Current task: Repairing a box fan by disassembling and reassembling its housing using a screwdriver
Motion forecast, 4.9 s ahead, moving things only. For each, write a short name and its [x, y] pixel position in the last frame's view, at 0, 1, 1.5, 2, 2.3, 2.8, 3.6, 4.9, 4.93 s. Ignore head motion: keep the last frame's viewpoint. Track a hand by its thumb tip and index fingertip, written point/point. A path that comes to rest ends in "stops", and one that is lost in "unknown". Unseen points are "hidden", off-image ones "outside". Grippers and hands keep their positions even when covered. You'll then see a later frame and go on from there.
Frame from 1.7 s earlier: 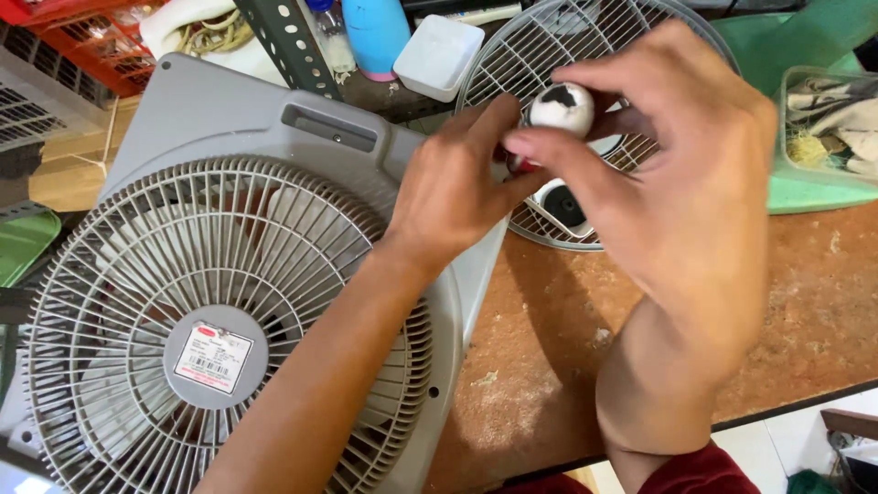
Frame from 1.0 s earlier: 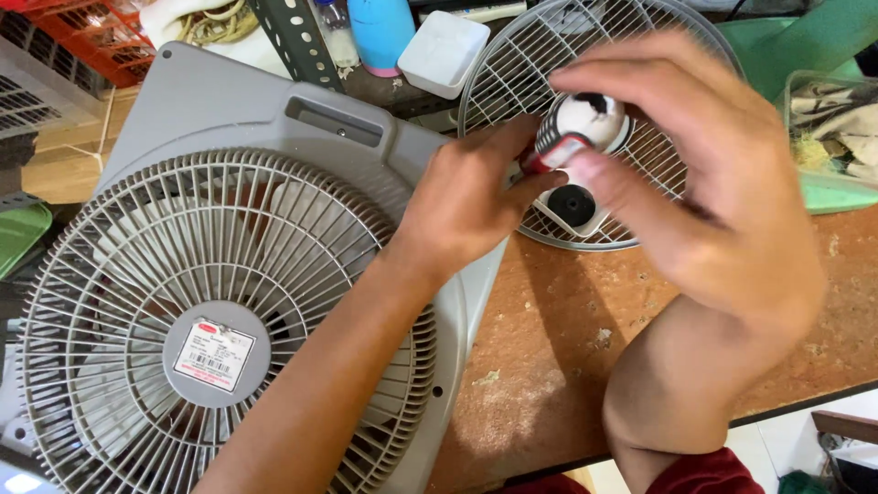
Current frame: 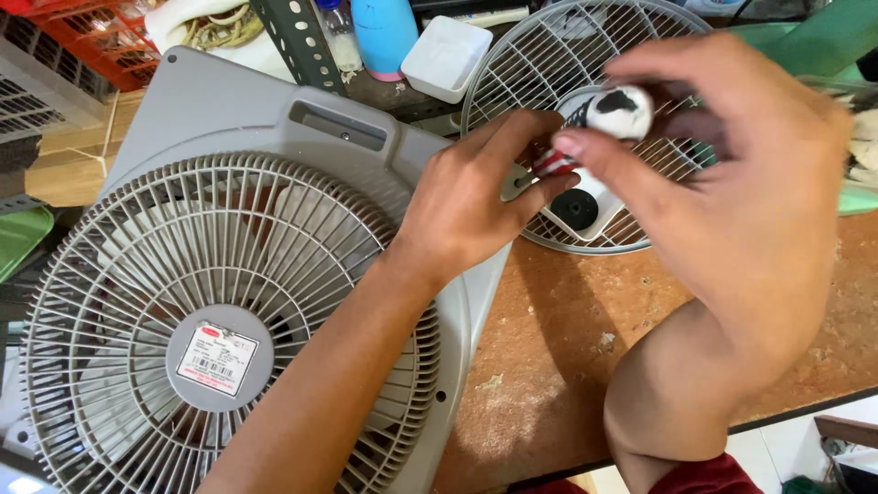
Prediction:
stars-and-stripes screwdriver: [587, 132] [631, 118] [718, 116] [773, 135] [788, 146] [817, 165] [745, 176] [397, 116] [396, 110]
small metal screw: hidden hidden [518, 184] [535, 180] [547, 177] [548, 186] [550, 203] hidden hidden
left hand: [563, 182]/[555, 127] [508, 166]/[545, 121] [541, 204]/[552, 148] [556, 203]/[560, 155] [550, 188]/[544, 180] [565, 166]/[555, 158] [288, 118]/[285, 91] [326, 166]/[331, 110] [326, 166]/[332, 110]
right hand: [562, 122]/[615, 66] [570, 138]/[634, 76] [672, 115]/[758, 49] [754, 132]/[831, 71] [757, 139]/[834, 91] [797, 149]/[834, 122] [771, 184]/[771, 131] [369, 142]/[401, 83] [365, 139]/[397, 81]

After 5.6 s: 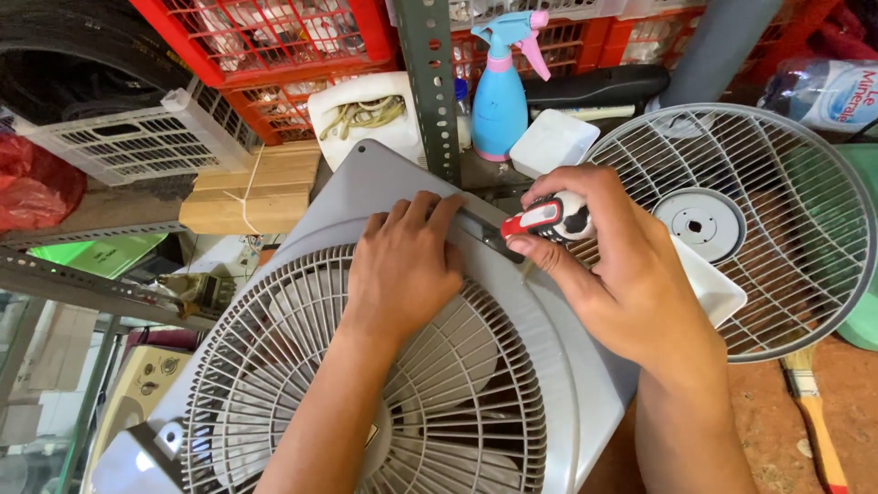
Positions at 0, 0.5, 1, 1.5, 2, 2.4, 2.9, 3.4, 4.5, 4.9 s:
stars-and-stripes screwdriver: [543, 220] [539, 224] [553, 214] [550, 218] [531, 204] [516, 215] [513, 211] [490, 225] [503, 217] [515, 214]
left hand: [446, 249]/[456, 201] [445, 248]/[456, 200] [443, 248]/[454, 203] [446, 248]/[458, 202] [513, 249]/[514, 195] [508, 240]/[494, 214] [504, 238]/[489, 215] [488, 248]/[485, 214] [486, 247]/[472, 217] [492, 241]/[474, 213]
right hand: [517, 244]/[535, 197] [515, 246]/[532, 205] [531, 228]/[552, 189] [526, 235]/[542, 196] [521, 222]/[515, 178] [530, 229]/[506, 183] [523, 234]/[521, 194] [488, 262]/[488, 205] [496, 252]/[504, 180] [498, 239]/[517, 175]

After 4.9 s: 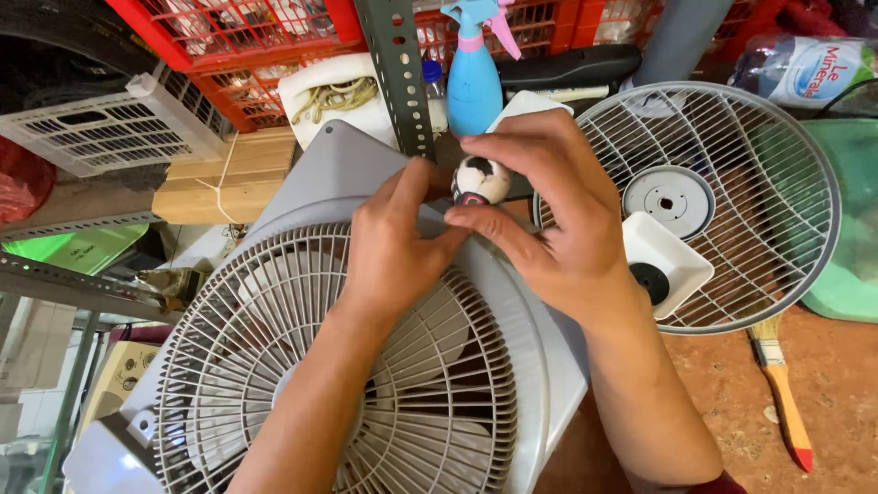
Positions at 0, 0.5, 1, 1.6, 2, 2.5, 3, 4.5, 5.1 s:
gray box fan: [343, 350] [343, 350] [343, 350] [343, 350] [343, 350] [343, 350] [350, 364] [357, 387] [409, 458]
stars-and-stripes screwdriver: [477, 185] [410, 165] [353, 150] [326, 140] [194, 142] [241, 132] [303, 101] [645, 249] [748, 380]
left hand: [460, 217]/[441, 188] [455, 192]/[415, 165] [377, 159]/[373, 157] [356, 143]/[343, 132] [234, 136]/[217, 135] [281, 140]/[265, 128] [297, 158]/[263, 155] [236, 281]/[262, 273] [276, 352]/[307, 323]
right hand: [455, 206]/[471, 140] [502, 177]/[491, 137] [488, 215]/[480, 203] [658, 207]/[657, 183] [603, 241]/[597, 210] [240, 186]/[206, 97] [288, 117]/[306, 74] [610, 207]/[590, 233] [716, 332]/[704, 344]

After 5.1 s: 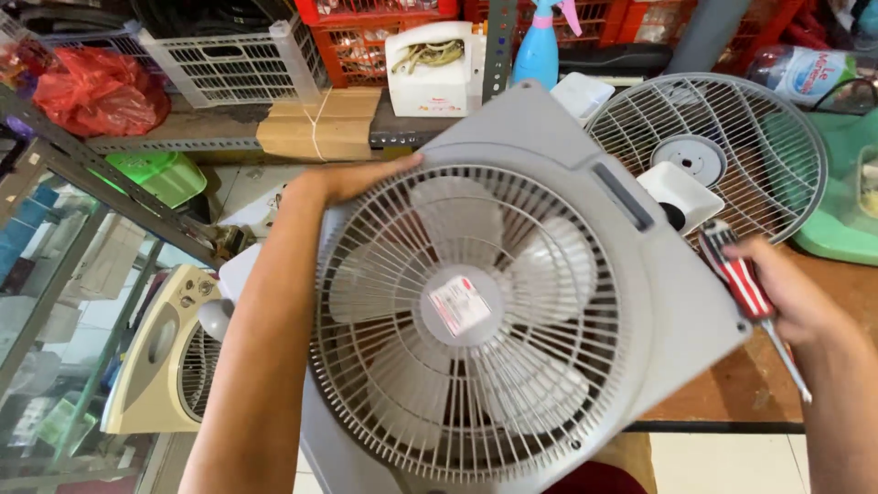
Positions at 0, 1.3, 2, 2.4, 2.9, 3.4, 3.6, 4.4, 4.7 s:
gray box fan: [473, 305] [467, 321] [467, 313] [467, 318] [469, 317] [467, 316] [467, 314] [464, 316] [461, 316]
stars-and-stripes screwdriver: [748, 291] [643, 62] [577, 31] [573, 30] [589, 37] stops
left hand: [422, 153]/[410, 187] [543, 133]/[543, 93] [536, 137]/[531, 103] [538, 140]/[526, 108] [546, 140]/[550, 95] [534, 133]/[554, 89] stops
right hand: [723, 251]/[713, 266] [638, 58]/[678, 31] [565, 21]/outside [555, 1]/outside [579, 20]/outside outside [590, 31]/outside [610, 12]/outside [577, 2]/outside

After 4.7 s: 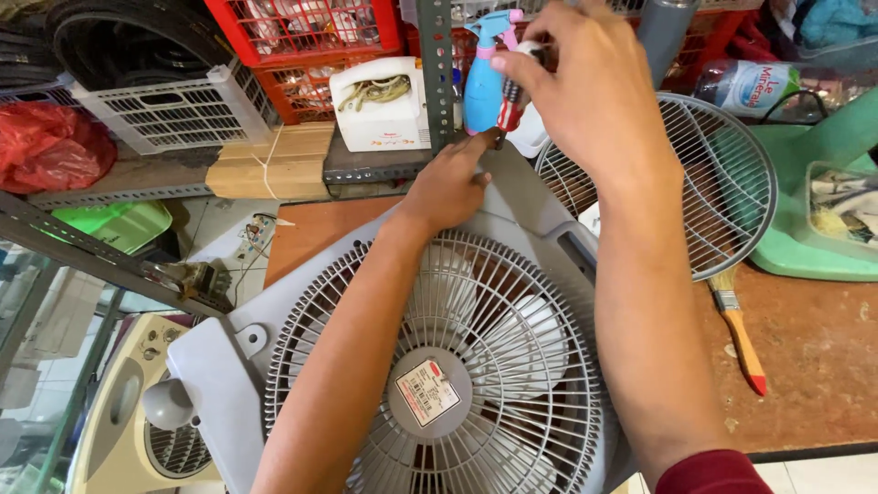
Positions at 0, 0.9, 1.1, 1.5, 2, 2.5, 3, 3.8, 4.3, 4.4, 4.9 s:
left hand: [485, 177]/[497, 133] [482, 175]/[500, 130] [481, 176]/[500, 127] [483, 174]/[500, 128] [484, 175]/[502, 128] [486, 172]/[499, 129] [485, 173]/[497, 120] stops
right hand: [499, 63]/[522, 35] [505, 51]/[539, 40] [540, 94]/[491, 20] [552, 88]/[490, 34] [506, 84]/[517, 32] [487, 85]/[536, 68] [478, 85]/[516, 49] [487, 84]/[510, 55] [500, 72]/[527, 50] [514, 89]/[511, 44] [531, 98]/[518, 56]

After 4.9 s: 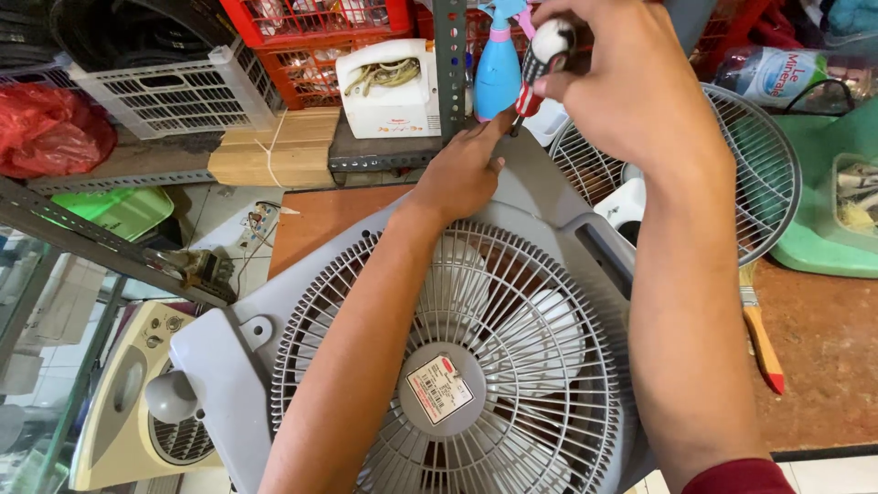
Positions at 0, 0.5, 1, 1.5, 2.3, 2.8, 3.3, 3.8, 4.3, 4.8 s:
stars-and-stripes screwdriver: [536, 77] [553, 63] [532, 72] [530, 76] [535, 81] [544, 75] [531, 80] [516, 85] stops
left hand: [496, 160]/[518, 106] [496, 159]/[521, 100] [496, 161]/[516, 105] [511, 124]/[512, 79] [516, 124]/[520, 78] [511, 128]/[519, 73] [468, 169]/[510, 116] [468, 163]/[504, 116] [472, 158]/[503, 103] [485, 151]/[523, 125]
right hand: [552, 83]/[541, 36] [568, 63]/[567, 11] [560, 73]/[527, 19] [554, 76]/[522, 32] [536, 56]/[514, 24] unknown

